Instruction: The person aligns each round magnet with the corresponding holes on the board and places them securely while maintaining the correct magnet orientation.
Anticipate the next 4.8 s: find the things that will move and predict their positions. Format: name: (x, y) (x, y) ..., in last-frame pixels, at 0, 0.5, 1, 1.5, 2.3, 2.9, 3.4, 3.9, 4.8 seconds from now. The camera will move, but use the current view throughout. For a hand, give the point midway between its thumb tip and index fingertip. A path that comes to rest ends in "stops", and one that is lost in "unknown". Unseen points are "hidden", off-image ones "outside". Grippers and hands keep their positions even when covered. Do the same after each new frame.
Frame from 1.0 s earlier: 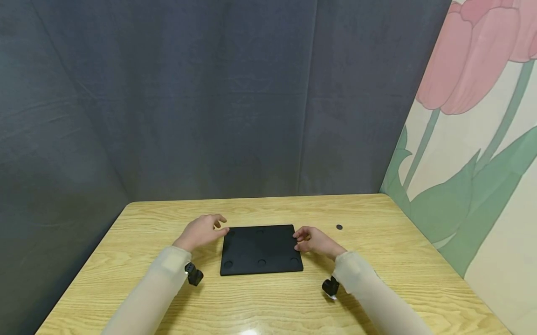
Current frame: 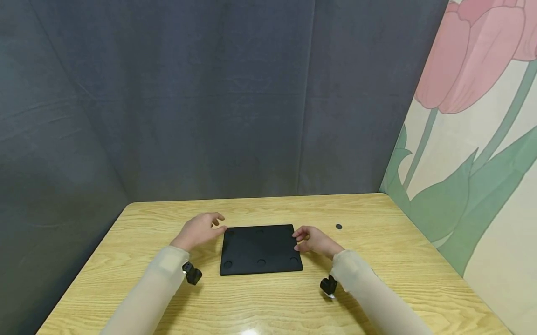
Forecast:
small round dark magnet: hidden hidden (177, 262) (177, 262) (177, 262) (177, 262) (178, 261) (177, 261) (192, 244)
left hand: (231, 224) (216, 210) (190, 208) (185, 227) (187, 248) (186, 259) (184, 264) (184, 264) (198, 246)

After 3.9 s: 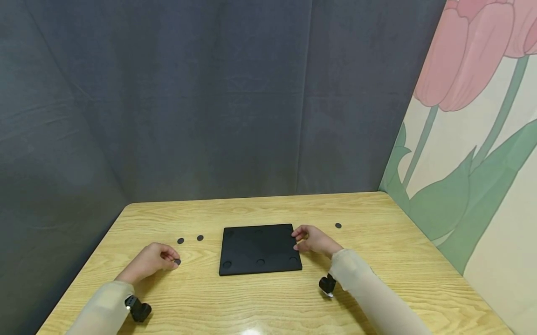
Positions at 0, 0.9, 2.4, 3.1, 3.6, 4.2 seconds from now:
small round dark magnet: (177, 262) (191, 244) (224, 248) (227, 256) (228, 260) (228, 261)
left hand: (184, 264) (198, 246) (231, 249) (234, 257) (235, 261) (235, 264)

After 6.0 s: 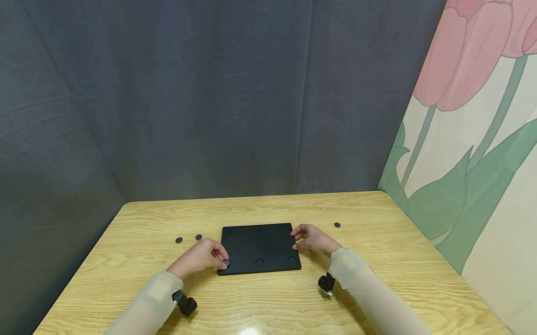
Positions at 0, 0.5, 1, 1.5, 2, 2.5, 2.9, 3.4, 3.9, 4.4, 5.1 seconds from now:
left hand: (233, 265) (233, 265) (232, 264) (229, 250) (219, 237) (209, 230) (201, 224) (193, 224) (188, 227) (187, 232) (186, 237)

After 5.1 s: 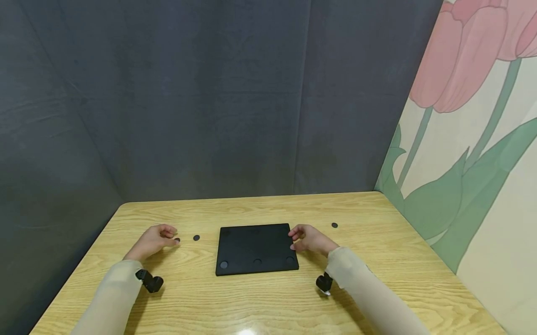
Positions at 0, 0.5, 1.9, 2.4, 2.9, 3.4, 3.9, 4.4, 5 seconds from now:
small round dark magnet: (177, 240) (177, 240) (177, 240) (176, 240) (176, 240) (177, 240) (176, 240) (180, 238) (190, 230)
left hand: (184, 238) (183, 241) (182, 242) (182, 242) (182, 242) (182, 243) (182, 243) (185, 241) (195, 232)

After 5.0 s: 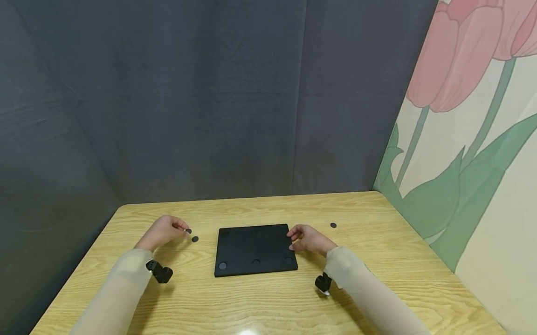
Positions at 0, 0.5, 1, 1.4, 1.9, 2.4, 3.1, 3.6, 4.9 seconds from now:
small round dark magnet: (189, 231) (203, 224) (215, 226) (219, 228) (222, 230) (223, 230) stops
left hand: (194, 233) (210, 226) (221, 227) (225, 229) (227, 231) (228, 232) stops

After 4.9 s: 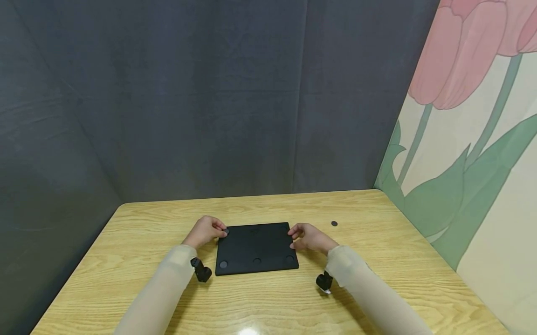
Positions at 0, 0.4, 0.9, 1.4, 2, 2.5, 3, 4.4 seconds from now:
left hand: (232, 233) (232, 233) (232, 233) (232, 233) (232, 234) (229, 233) (215, 225) (201, 231)

